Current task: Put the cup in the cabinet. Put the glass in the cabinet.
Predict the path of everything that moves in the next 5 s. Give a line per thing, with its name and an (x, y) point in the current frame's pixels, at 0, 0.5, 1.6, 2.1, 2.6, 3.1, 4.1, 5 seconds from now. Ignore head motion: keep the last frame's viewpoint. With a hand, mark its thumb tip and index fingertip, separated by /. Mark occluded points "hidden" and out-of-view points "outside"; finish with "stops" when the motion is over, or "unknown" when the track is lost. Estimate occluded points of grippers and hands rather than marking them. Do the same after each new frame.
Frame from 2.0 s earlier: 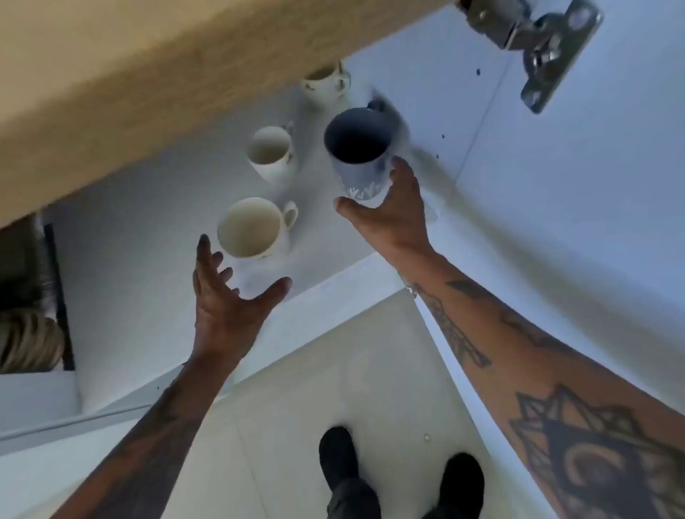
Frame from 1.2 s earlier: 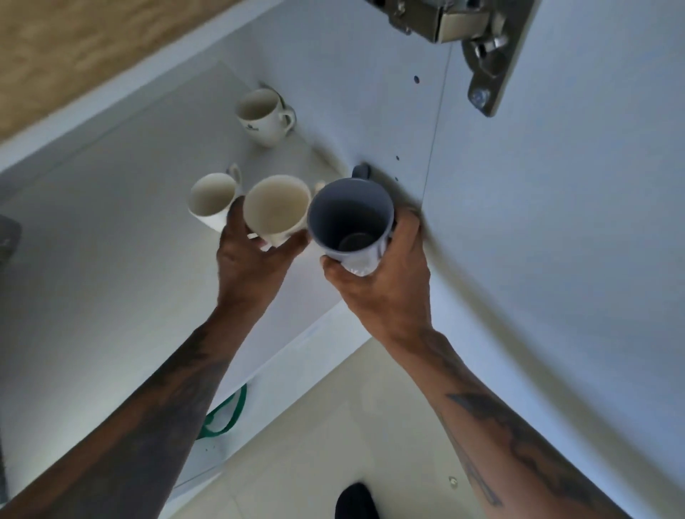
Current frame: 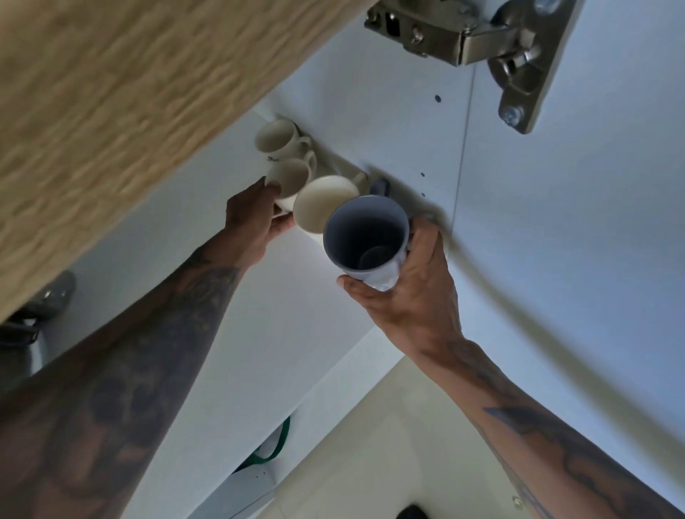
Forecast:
left hand: (279, 188)/(287, 178) (272, 192)/(286, 207) unknown

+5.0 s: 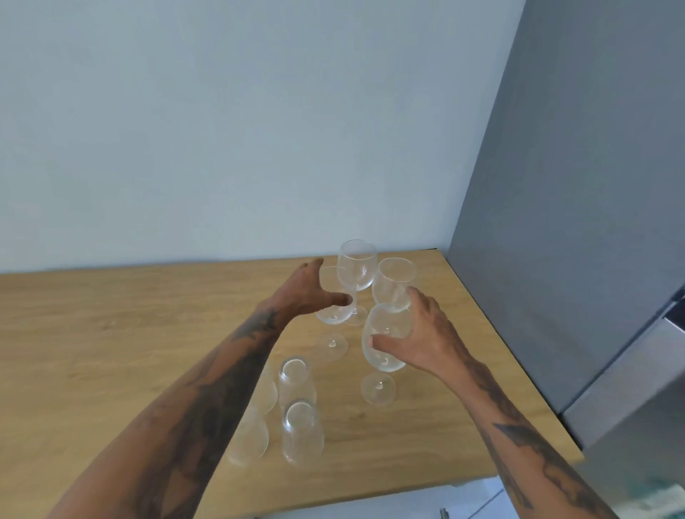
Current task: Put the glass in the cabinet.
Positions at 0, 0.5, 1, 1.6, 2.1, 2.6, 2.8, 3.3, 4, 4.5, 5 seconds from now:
clear ribbed tumbler: (248, 437) (248, 437) (248, 437) (248, 437) (248, 437) (248, 437) (248, 437) (245, 430) outside outside (304, 490)
clear ribbed tumbler: (302, 431) (302, 431) (302, 431) (302, 431) (302, 431) (302, 431) (302, 431) (303, 429) (317, 501) outside (349, 470)
clear wine glass: (334, 302) (351, 372) (354, 382) stops
clear wine glass: (387, 342) (409, 369) stops
clear wine glass: (358, 270) (358, 270) (358, 270) (352, 281) (342, 325) stops
clear wine glass: (394, 287) (394, 287) (394, 287) (394, 295) (391, 316) stops
left hand: (351, 299)/(320, 258) (372, 387)/(345, 326) (361, 309)/(334, 282) (368, 269)/(346, 245) (355, 320)/(349, 285) (246, 308)/(248, 297) (215, 391)/(215, 372) (262, 448)/(241, 410) outside outside (319, 509)/(305, 485)
right hand: (371, 340)/(404, 291) (404, 375)/(414, 328) (415, 352)/(431, 294) (380, 284)/(391, 261) (378, 311)/(377, 280) (317, 267)/(327, 233) (247, 398)/(246, 369) (281, 457)/(300, 413) outside/(322, 487) outside (340, 496)/(352, 468)

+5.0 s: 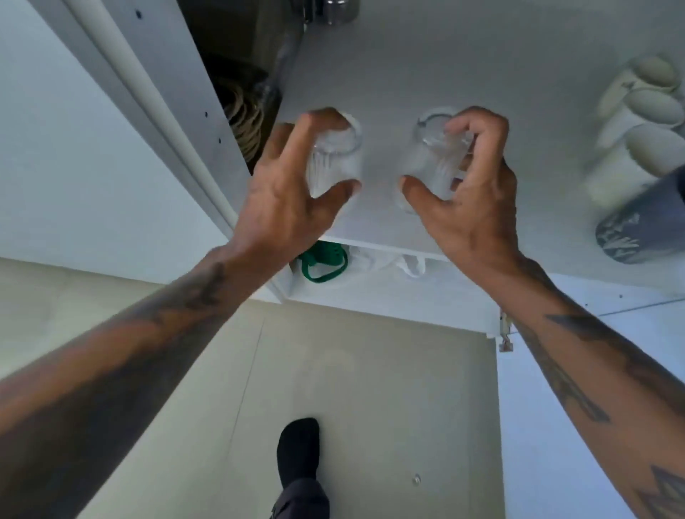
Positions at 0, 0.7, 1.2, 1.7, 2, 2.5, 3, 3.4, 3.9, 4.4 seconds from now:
clear ribbed tumbler: (335, 158) (349, 98) hidden hidden hidden hidden hidden hidden (349, 65) (349, 65)
clear ribbed tumbler: (433, 158) (409, 108) hidden hidden hidden hidden hidden hidden (429, 81) (429, 81)
clear ribbed tumbler: outside outside outside outside outside hidden hidden hidden hidden (341, 163)
clear ribbed tumbler: outside outside outside outside outside hidden hidden hidden hidden (412, 170)
left hand: (360, 187)/(339, 129) (368, 111)/(352, 52) (323, 121)/outside unknown
right hand: (410, 181)/(454, 133) (393, 122)/(423, 77) (402, 160)/(463, 93) unknown

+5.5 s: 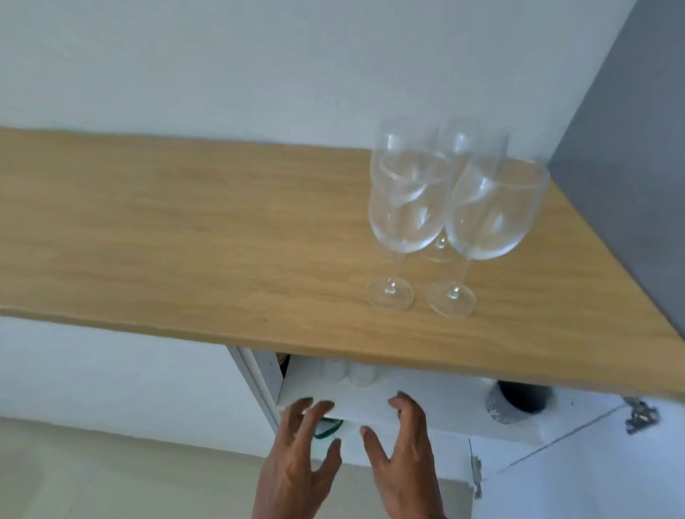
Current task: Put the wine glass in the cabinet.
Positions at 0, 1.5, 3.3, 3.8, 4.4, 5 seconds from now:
clear wine glass: (407, 212) (429, 196) (408, 343) (408, 350) (408, 359) hidden
clear wine glass: (491, 216) (565, 211) (466, 342) (465, 351) (463, 363) hidden
left hand: (344, 448)/(340, 407) (499, 211)/(409, 123) (428, 358)/(393, 322) unknown
right hand: (362, 433)/(384, 404) (540, 201)/(623, 125) (447, 346)/(483, 322) unknown

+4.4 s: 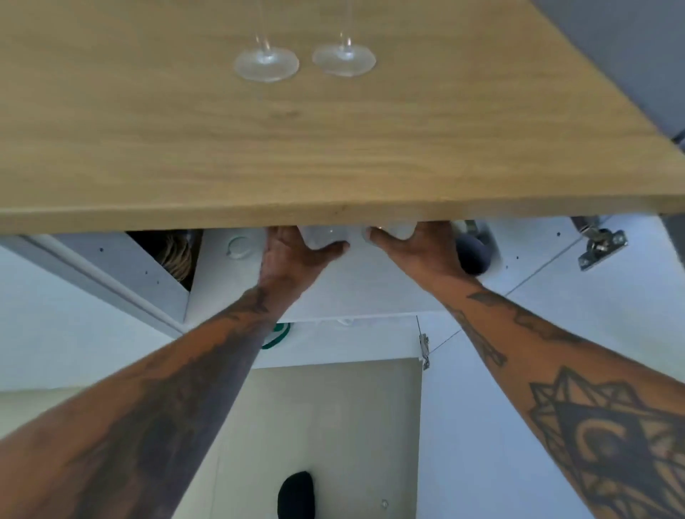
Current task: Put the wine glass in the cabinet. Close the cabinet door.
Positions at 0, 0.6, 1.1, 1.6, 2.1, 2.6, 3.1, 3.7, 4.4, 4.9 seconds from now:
clear wine glass: (324, 235) hidden hidden hidden hidden hidden (339, 217) (339, 217) hidden hidden
clear wine glass: (394, 230) hidden hidden hidden hidden hidden (392, 212) (392, 212) hidden hidden
clear wine glass: (260, 11) (260, 11) (260, 11) (277, 5) outside (316, 231) (329, 298) (330, 231) (333, 245) (333, 245)
clear wine glass: (348, 9) (348, 9) (348, 9) (374, 2) outside (571, 177) (426, 286) (399, 227) (390, 243) (390, 243)
white cabinet door: (535, 396) (535, 396) (535, 396) (535, 396) (535, 396) (535, 396) (535, 396) (535, 396) (535, 396) (514, 425)
left hand: (350, 245)/(297, 204) (240, 260)/(110, 143) outside outside unknown
right hand: (366, 231)/(400, 207) (459, 202)/(601, 68) outside outside unknown

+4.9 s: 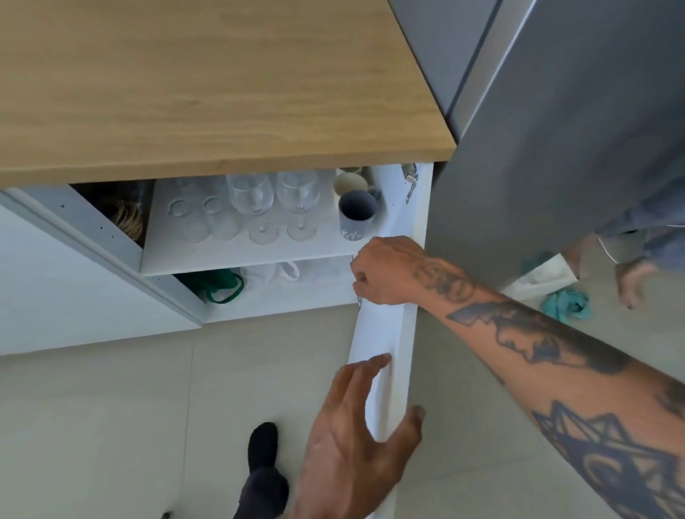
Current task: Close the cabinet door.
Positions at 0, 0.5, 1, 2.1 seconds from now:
white cabinet door: (391, 321) (363, 300) (291, 314) (276, 259)
left hand: (428, 419)/(399, 354) (299, 411)/(302, 355) (193, 318)/(198, 303) (181, 290)/(160, 245)
right hand: (361, 274)/(372, 278) (276, 315)/(291, 330) (205, 288)/(228, 265) (230, 225)/(241, 158)

